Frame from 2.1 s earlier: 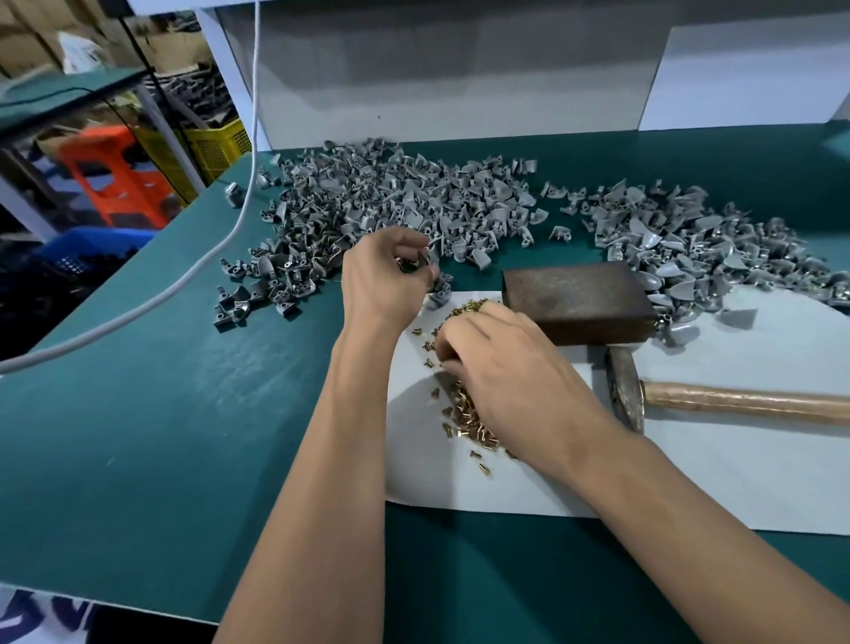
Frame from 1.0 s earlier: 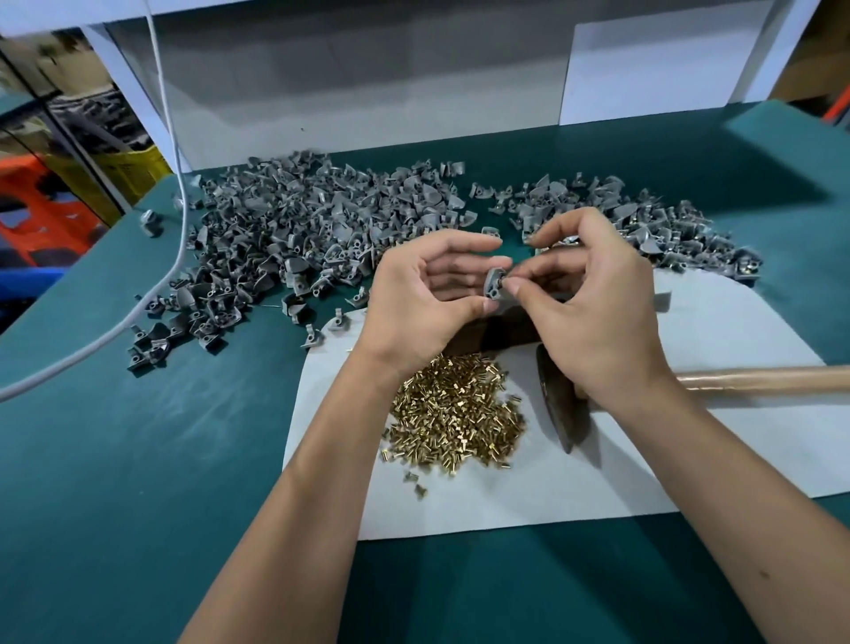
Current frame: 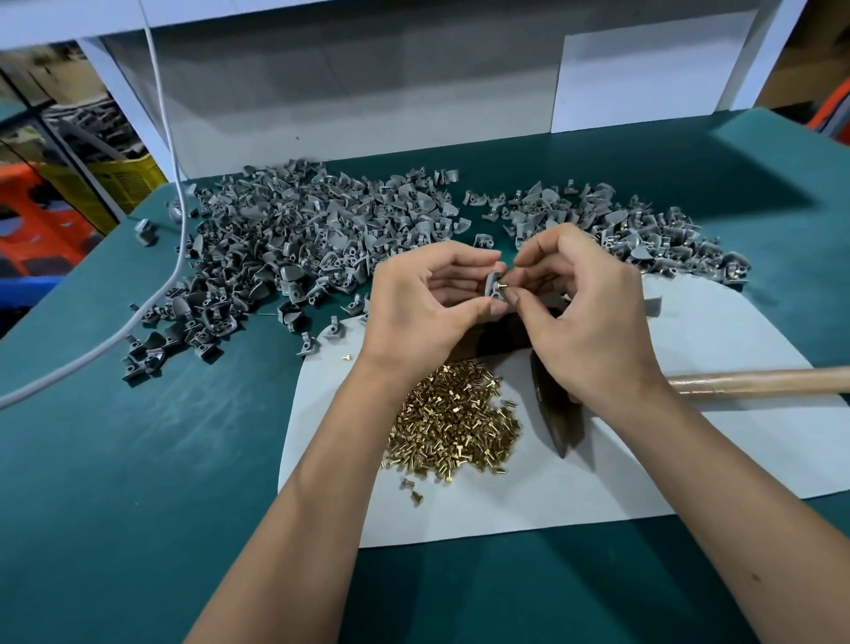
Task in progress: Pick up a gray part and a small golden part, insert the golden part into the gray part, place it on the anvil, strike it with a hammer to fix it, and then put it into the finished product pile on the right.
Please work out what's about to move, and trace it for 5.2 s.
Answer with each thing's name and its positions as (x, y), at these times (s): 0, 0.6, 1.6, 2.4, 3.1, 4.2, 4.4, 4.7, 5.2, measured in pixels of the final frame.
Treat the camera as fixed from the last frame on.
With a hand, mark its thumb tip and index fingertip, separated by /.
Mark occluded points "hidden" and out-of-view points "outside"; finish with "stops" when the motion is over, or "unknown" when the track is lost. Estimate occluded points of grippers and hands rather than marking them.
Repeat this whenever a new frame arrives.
wooden-handled hammer: (556, 404) (556, 404) (556, 404) (553, 402) (542, 200) (508, 242) (506, 247) (513, 242) (506, 265)
small gray part: (493, 284) (497, 268) (501, 282) (493, 303) stops
left hand: (503, 313)/(491, 264) (495, 288)/(490, 260) (506, 314)/(499, 276) (478, 303)/(478, 295) stops
right hand: (512, 288)/(521, 264) (519, 273)/(515, 270) (521, 285)/(517, 283) (572, 416)/(582, 392) (535, 223)/(542, 246) (513, 243)/(540, 260) (507, 261)/(525, 278) (513, 257)/(535, 279) (503, 281)/(537, 291)

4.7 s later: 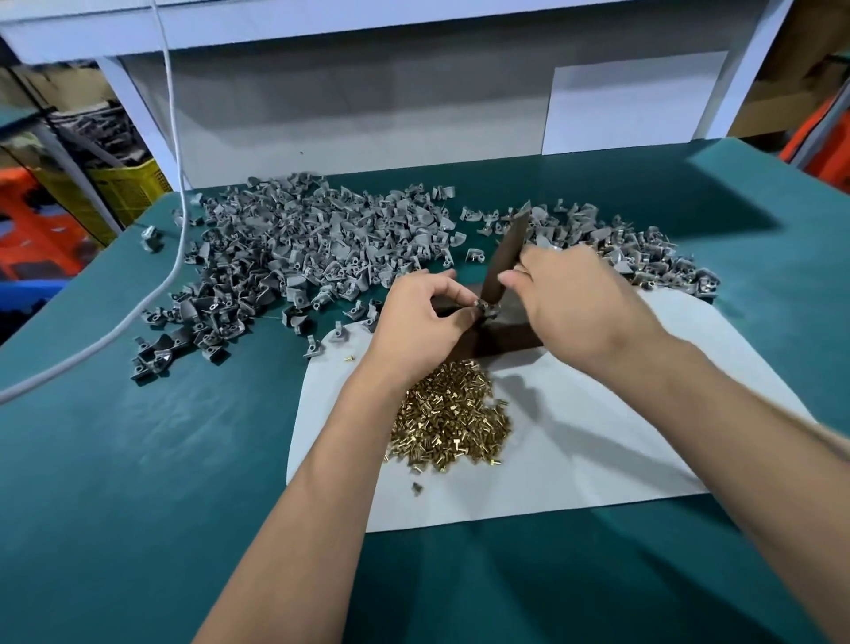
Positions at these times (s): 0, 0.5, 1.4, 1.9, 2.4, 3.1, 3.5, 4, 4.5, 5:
wooden-handled hammer: (506, 255) (500, 276) (548, 402) stops
small gray part: (489, 311) (486, 313) (496, 305) (547, 283) hidden hidden hidden hidden hidden hidden
small gray part: hidden hidden hidden hidden hidden hidden (320, 321) (458, 279) (479, 292) (486, 296)
left hand: (473, 316)/(479, 309) (473, 314)/(478, 307) (480, 309)/(487, 309) (413, 282)/(416, 279) (309, 317)/(311, 296) (323, 343)/(312, 337) (323, 321)/(316, 319) (469, 294)/(459, 280) (471, 308)/(478, 282) (476, 311)/(483, 286)
right hand: (506, 268)/(526, 288) (497, 290)/(527, 299) (486, 324)/(486, 295) (537, 286)/(545, 266) (452, 325)/(444, 303) (356, 346)/(349, 344) (381, 315)/(372, 318) (503, 285)/(497, 275) (499, 292)/(496, 273) (499, 300)/(498, 284)

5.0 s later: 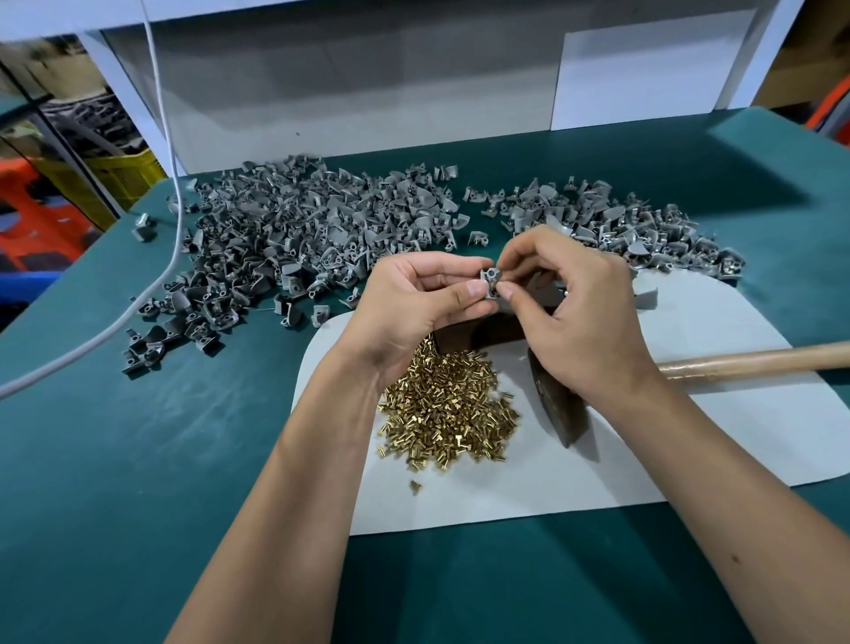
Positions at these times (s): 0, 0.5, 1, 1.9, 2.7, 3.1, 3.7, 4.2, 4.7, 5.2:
wooden-handled hammer: (558, 398) (558, 398) (558, 398) (558, 398) (558, 398) (558, 398) (555, 396) (542, 237) (537, 206) (523, 243)
small gray part: (490, 281) (491, 283) (493, 287) (512, 255) (510, 269) (505, 277) (498, 294) stops
left hand: (480, 297)/(486, 270) (486, 301)/(486, 278) (486, 303)/(485, 279) (506, 287)/(499, 257) (498, 284)/(508, 277) (500, 295)/(502, 282) (486, 290)/(489, 285) (485, 298)/(485, 293) stops
right hand: (504, 285)/(503, 267) (512, 290)/(510, 286) (516, 290)/(516, 291) (533, 259)/(528, 257) (531, 269)/(524, 267) (528, 268)/(516, 271) (581, 416)/(586, 382) (544, 245)/(572, 286) (545, 211)/(558, 240) (524, 258)/(543, 283)

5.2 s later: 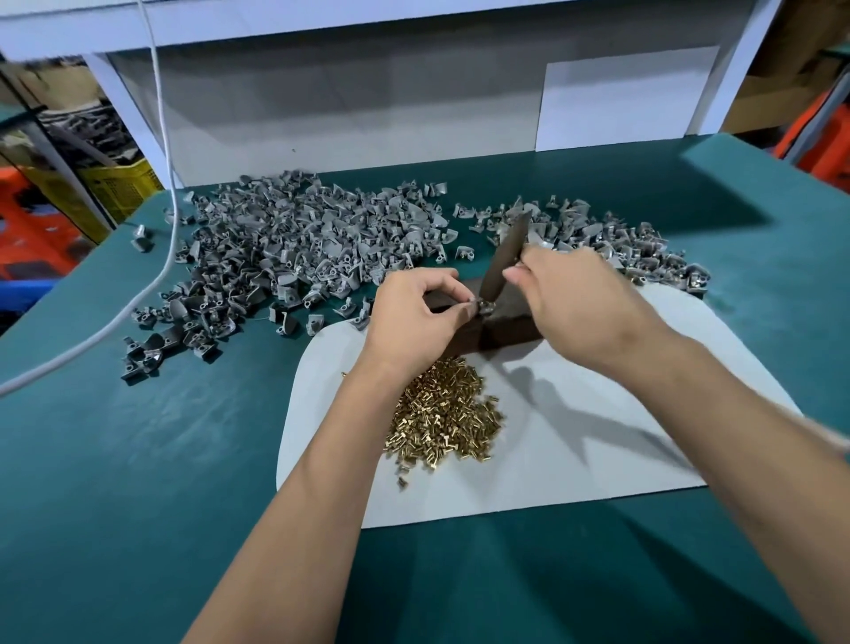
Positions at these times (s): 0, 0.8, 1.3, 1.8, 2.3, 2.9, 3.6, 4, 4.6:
wooden-handled hammer: (505, 258) (526, 203) (500, 258) (516, 389) (520, 393) (520, 393) (520, 393) (519, 393) (483, 263)
small gray part: (485, 307) (485, 306) (484, 309) (486, 305) (494, 311) (486, 311) (490, 309) (465, 295) (464, 304)
left hand: (470, 310)/(475, 304) (469, 309)/(471, 303) (464, 310)/(468, 305) (472, 306)/(477, 306) (474, 309)/(482, 308) (480, 295)/(492, 308) (475, 302)/(473, 310) (459, 286)/(463, 282) (452, 296)/(461, 285)
right hand: (507, 271)/(524, 294) (520, 227)/(532, 246) (505, 265)/(521, 284) (538, 395)/(544, 381) (486, 323)/(486, 308) (463, 321)/(497, 324) (480, 322)/(510, 322) (545, 409)/(562, 382) (505, 267)/(508, 280)

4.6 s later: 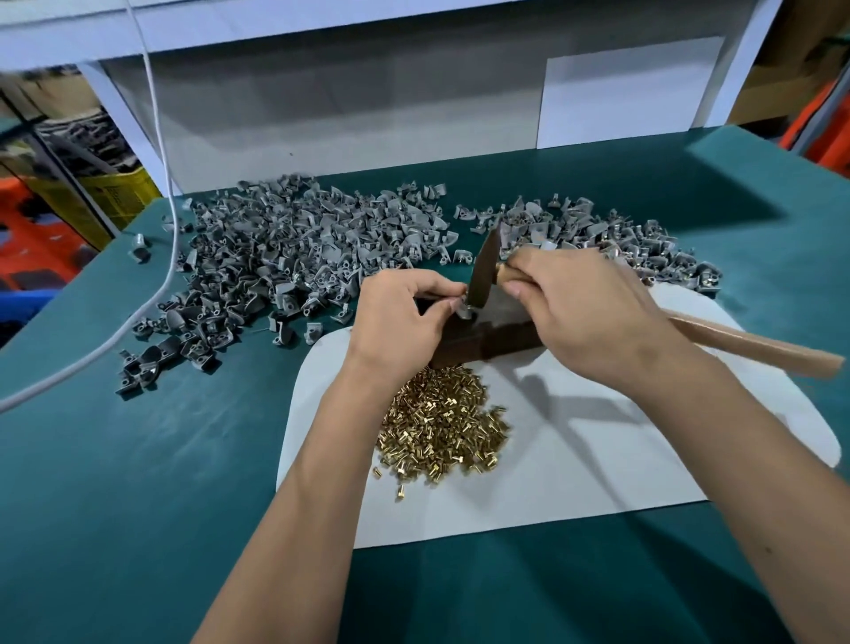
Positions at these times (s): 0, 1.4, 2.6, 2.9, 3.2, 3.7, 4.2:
wooden-handled hammer: (485, 268) (506, 217) (532, 402) stops
small gray part: (466, 309) (479, 308) (483, 310) (492, 307) (573, 275) hidden hidden
left hand: (454, 302)/(463, 290) (464, 313)/(468, 305) (471, 305)/(474, 304) (472, 293)/(477, 302) (388, 280)/(392, 285) (324, 338)/(335, 323) (343, 345)/(369, 315)
right hand: (508, 271)/(511, 284) (517, 237)/(528, 249) (513, 330)/(521, 322) (489, 318)/(494, 300) (561, 275)/(577, 247) (394, 427)/(389, 403) (345, 419)/(346, 417)

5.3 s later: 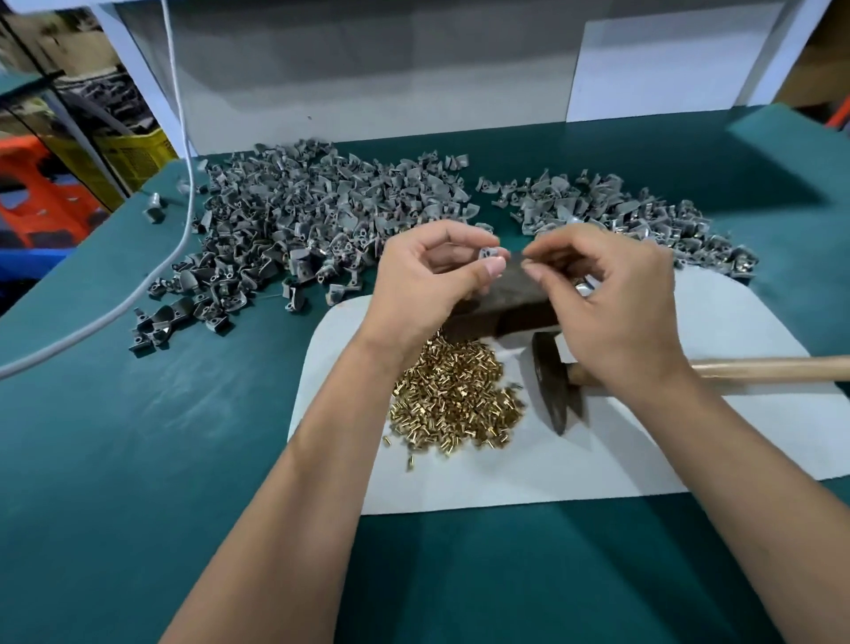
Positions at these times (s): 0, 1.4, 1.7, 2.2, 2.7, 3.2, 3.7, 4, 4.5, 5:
wooden-handled hammer: (551, 380) (551, 380) (551, 380) (551, 380) (551, 380) (551, 380) (551, 380) (551, 380) (552, 378) (571, 217)
small gray part: (493, 255) (513, 268) (508, 262) (522, 248) (517, 258) (515, 269) (522, 261) (510, 258) (504, 284) (506, 285)
small golden rivet: (523, 260) (521, 270) (516, 265) hidden hidden hidden hidden (523, 256) (513, 268) (505, 279)
left hand: (496, 270)/(489, 249) (504, 285)/(509, 258) (495, 277)/(501, 252) (513, 262)/(512, 243) (514, 281)/(515, 258) (522, 290)/(519, 273) (530, 287)/(527, 264) (524, 282)/(514, 255) (495, 273)/(503, 267) (492, 287)/(494, 282)
right hand: (533, 268)/(528, 252) (531, 273)/(537, 259) (529, 268)/(530, 249) (541, 253)/(536, 251) (539, 255)/(537, 254) (538, 266)/(534, 264) (543, 260)/(537, 252) (549, 249)/(529, 244) (582, 400)/(590, 367) (567, 242)/(570, 274)

